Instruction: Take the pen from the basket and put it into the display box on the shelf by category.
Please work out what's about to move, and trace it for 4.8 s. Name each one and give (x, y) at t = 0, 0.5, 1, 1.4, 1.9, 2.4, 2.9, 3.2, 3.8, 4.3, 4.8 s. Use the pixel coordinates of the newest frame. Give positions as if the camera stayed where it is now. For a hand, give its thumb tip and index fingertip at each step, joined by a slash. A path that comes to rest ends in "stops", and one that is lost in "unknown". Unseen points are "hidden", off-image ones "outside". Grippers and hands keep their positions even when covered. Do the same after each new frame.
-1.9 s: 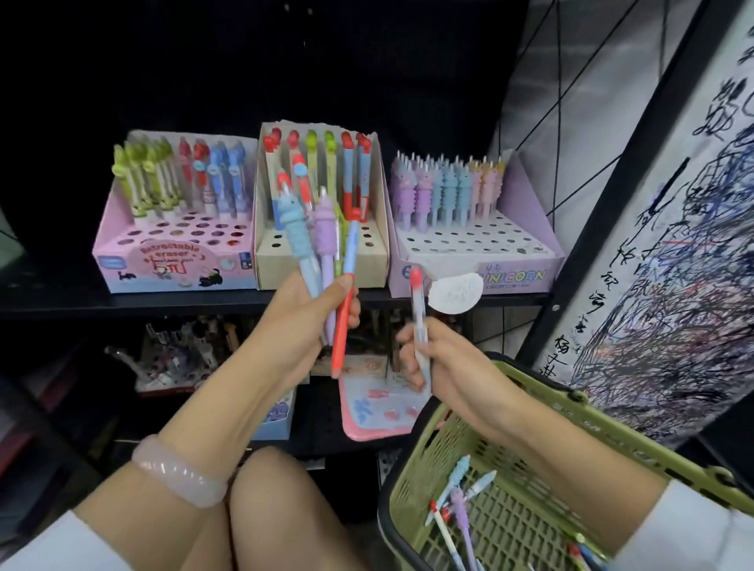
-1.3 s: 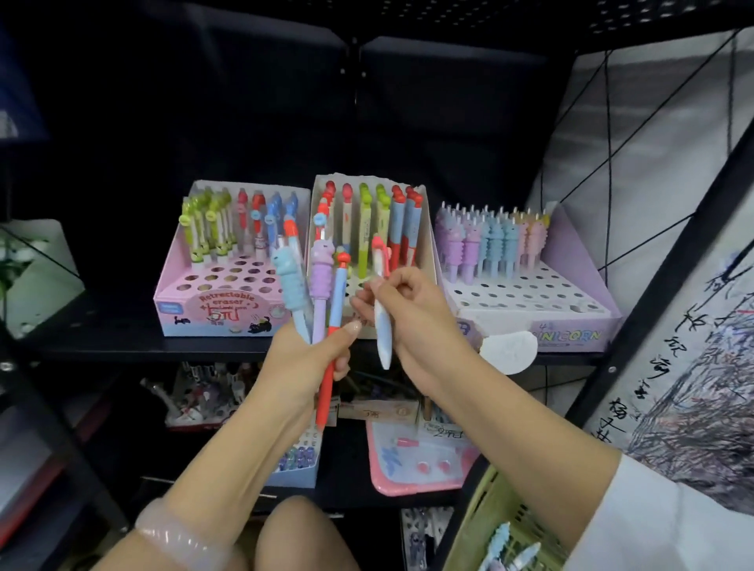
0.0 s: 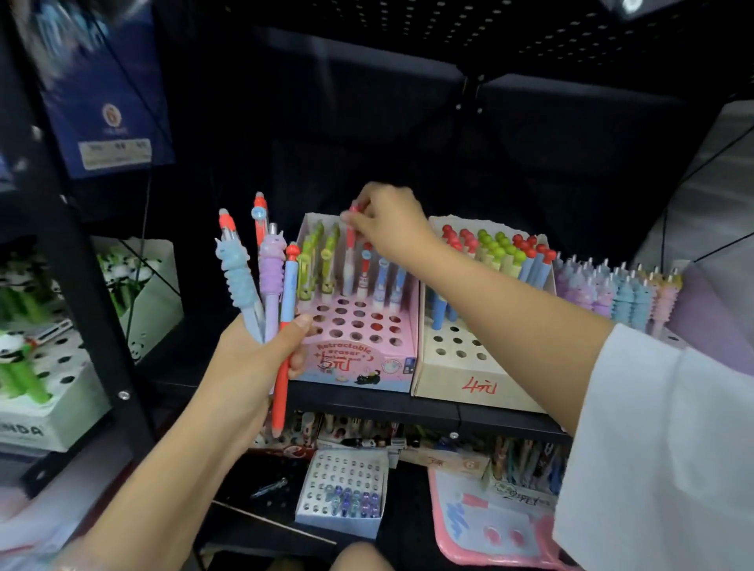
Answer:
red and blue pen: (285, 339) (287, 344) (349, 356) (465, 315) (538, 284) (532, 288) (526, 291) stops
green and white retractable pen: hidden hidden hidden (439, 323) (463, 347) (478, 351) (412, 257) (338, 266) (332, 271) (327, 275) (327, 275)
purple unicorn pen: (272, 280) (276, 288) (344, 288) (423, 294) (449, 305) (464, 304) (332, 294) (282, 300) (312, 306) (442, 321) (622, 304)
red and white pen with blue badge: (260, 233) (264, 234) (337, 244) (412, 237) (447, 266) (461, 272) (312, 244) (255, 247) (291, 247) (432, 268) (549, 310)
red and white pen with blue badge: (230, 232) (232, 237) (307, 235) (397, 245) (431, 255) (441, 255) (300, 249) (242, 255) (277, 256) (419, 269) (533, 295)
blue unicorn pen: (243, 288) (244, 295) (317, 294) (407, 296) (431, 309) (442, 308) (312, 303) (258, 309) (287, 311) (421, 322) (519, 340)
left hand: (305, 313)/(303, 313) (308, 317)/(307, 324) (368, 315)/(364, 325) (442, 315)/(440, 327) (464, 334)/(465, 346) (479, 333)/(487, 353) (341, 322)/(346, 351) (292, 327)/(289, 353) (323, 332)/(316, 361) (441, 329)/(440, 365) (532, 358)/(540, 384)
right hand: (341, 210)/(357, 213) (338, 224)/(357, 217) (355, 299)/(362, 287) (486, 268)/(484, 274) (539, 260)/(553, 260) (506, 293)/(486, 282) (435, 208)/(443, 206) (338, 231)/(354, 228) (329, 249)/(312, 249) (455, 299)/(440, 305) (649, 266)/(653, 269)

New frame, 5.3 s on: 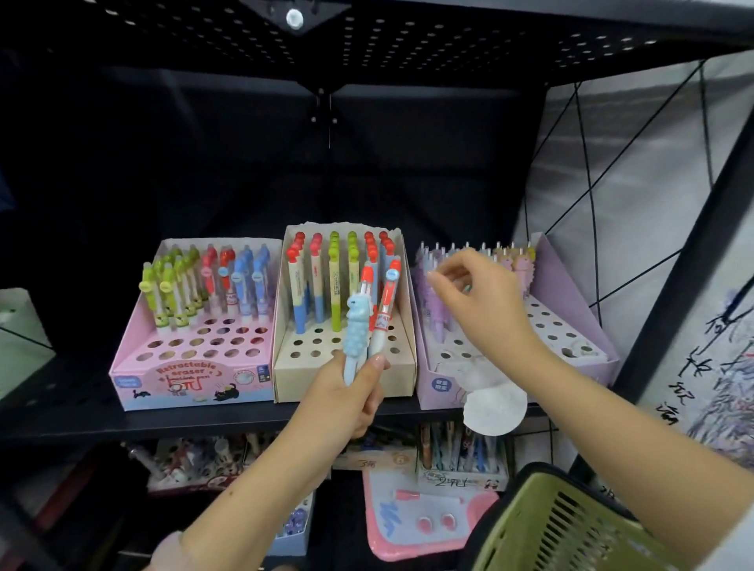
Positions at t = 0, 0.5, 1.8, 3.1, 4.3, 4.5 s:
red and white pen with blue badge: (384, 310) (393, 271) (221, 285) hidden (229, 292) (229, 292)
red and white pen with blue badge: (366, 294) (335, 317) (134, 325) (214, 296) stops
blue unicorn pen: (355, 336) (319, 328) (116, 346) (128, 348) (514, 263) (494, 272)
left hand: (375, 351)/(385, 366) (336, 343)/(345, 352) (134, 354)/(158, 355) (110, 353)/(158, 352) (412, 337)/(423, 317) (420, 341)/(431, 319)
right hand: (427, 270)/(435, 274) (406, 224)/(409, 221) (212, 276)/(236, 252) (196, 275)/(217, 265) (526, 224)/(528, 211) (508, 234)/(506, 223)

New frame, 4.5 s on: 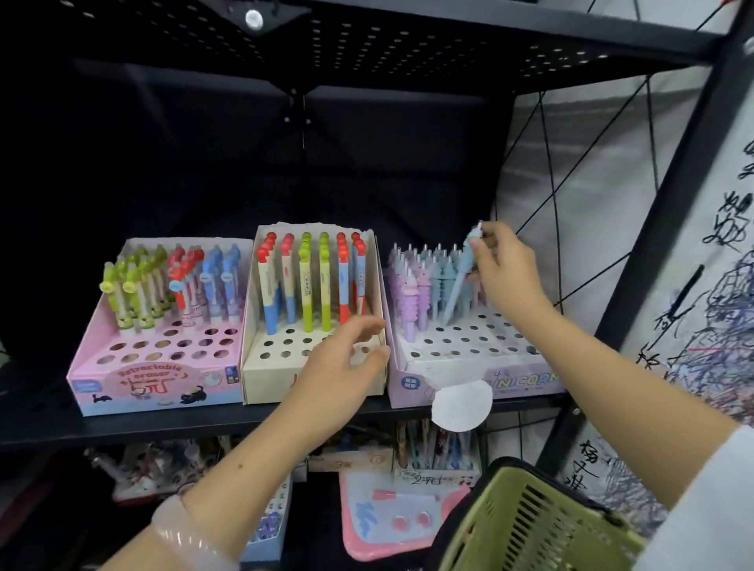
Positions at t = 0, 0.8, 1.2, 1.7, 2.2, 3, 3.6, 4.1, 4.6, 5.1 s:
blue unicorn pen: (463, 272) (439, 299) stops
cream and blue pen with red top: hidden outside outside outside outside outside outside (292, 540) (220, 435) (270, 284)
blue unicorn pen: hidden outside outside outside outside hidden hidden hidden hidden (177, 337)
purple unicorn pen: hidden outside outside outside outside (487, 544) (386, 470) (303, 408) (217, 366) (138, 354)
red and white pen with blue badge: hidden outside outside outside outside outside (379, 560) (267, 506) (189, 414) (109, 407)
left hand: (388, 340)/(398, 319) (418, 393)/(433, 378) outside outside outside (463, 519)/(492, 524) (388, 491)/(412, 480) (312, 444)/(340, 450) (233, 370)/(255, 376) (162, 367)/(187, 385)
right hand: (476, 235)/(474, 225) (468, 293)/(459, 273) outside outside outside (448, 534)/(441, 541) (369, 462)/(365, 483) (296, 381)/(275, 414) (251, 339)/(246, 359) (284, 230)/(291, 242)

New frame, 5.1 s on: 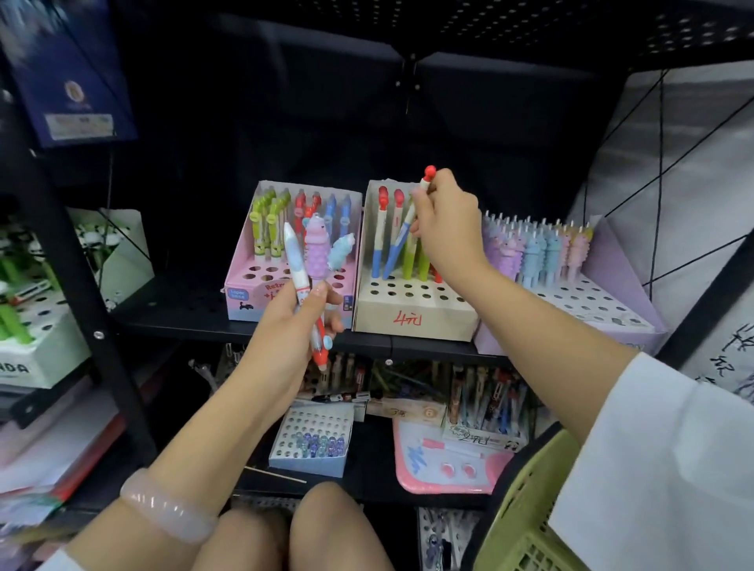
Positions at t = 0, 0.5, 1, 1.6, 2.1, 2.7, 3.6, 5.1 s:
cream and blue pen with red top: (408, 224) (395, 243) (400, 233) stops
blue unicorn pen: (339, 254) (332, 250) (412, 237) (565, 251) (542, 265) (550, 268) stops
purple unicorn pen: (317, 261) (307, 263) (394, 267) (459, 283) (465, 283) (554, 233) (521, 269) (521, 269)
red and white pen with blue badge: (305, 294) (295, 297) (376, 298) (440, 306) (444, 308) (447, 301) (423, 305) (310, 223)
left hand: (319, 279)/(337, 297) (314, 281)/(339, 290) (391, 288)/(407, 284) (447, 299)/(460, 307) (454, 299)/(457, 300) (456, 292)/(464, 300) (419, 285)/(434, 295) (255, 283)/(260, 260)
right hand: (417, 180)/(418, 192) (385, 217)/(408, 246) (416, 226)/(410, 222) (570, 236)/(580, 222) (542, 263)/(551, 249) (579, 192)/(573, 195) (531, 254)/(533, 242) (309, 180)/(313, 170)

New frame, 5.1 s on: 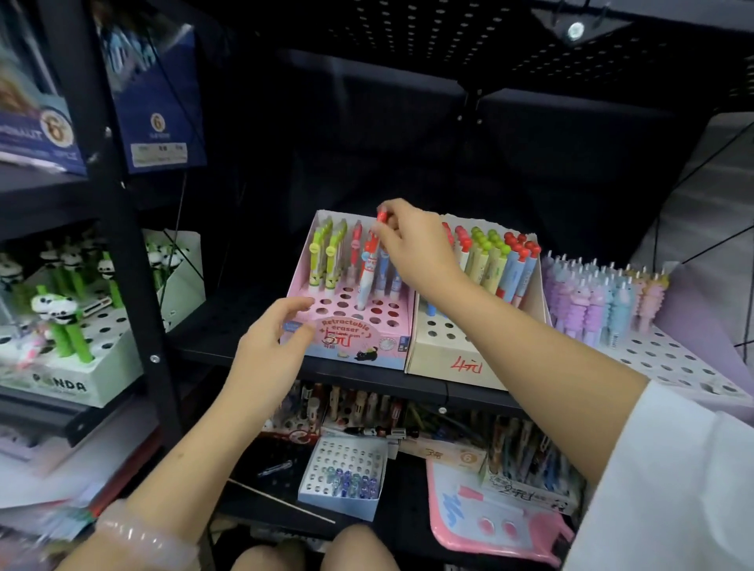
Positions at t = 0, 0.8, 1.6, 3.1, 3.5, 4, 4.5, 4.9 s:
red and white pen with blue badge: (370, 259) (363, 274) stops
left hand: (313, 319)/(320, 296) (543, 504)/(570, 504) outside outside outside outside outside outside
right hand: (373, 216)/(376, 205) (544, 438)/(528, 436) outside outside outside outside outside outside

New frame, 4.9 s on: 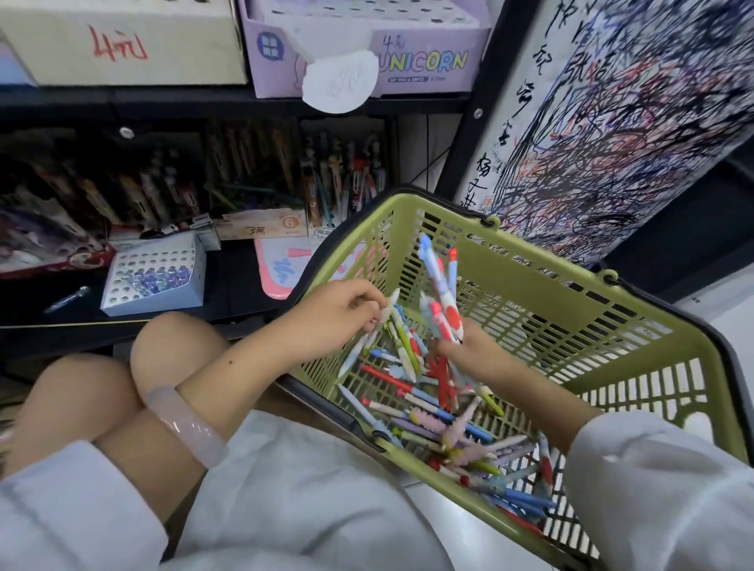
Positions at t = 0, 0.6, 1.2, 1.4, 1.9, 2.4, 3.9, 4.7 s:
red and blue pen: (452, 300) (385, 258) (352, 182) (311, 97) outside outside outside outside
pink and white retractable pen: (445, 336) (370, 259) (340, 188) (282, 137) (12, 27) outside outside outside
red and blue pen: (443, 379) (399, 342) (332, 286) (283, 255) (97, 195) (58, 192) outside outside
bunch of pale blue and pink pens: (441, 324) (368, 296) (334, 249) (282, 211) (66, 135) (26, 131) outside outside
left hand: (376, 301)/(394, 308) (391, 271)/(389, 261) (361, 187)/(365, 170) (310, 140)/(312, 131) (55, 39)/(61, 54) (20, 35)/(20, 45) outside outside
right hand: (430, 347)/(428, 342) (361, 312)/(358, 275) (357, 158)/(339, 159) (310, 71)/(307, 102) outside outside outside outside

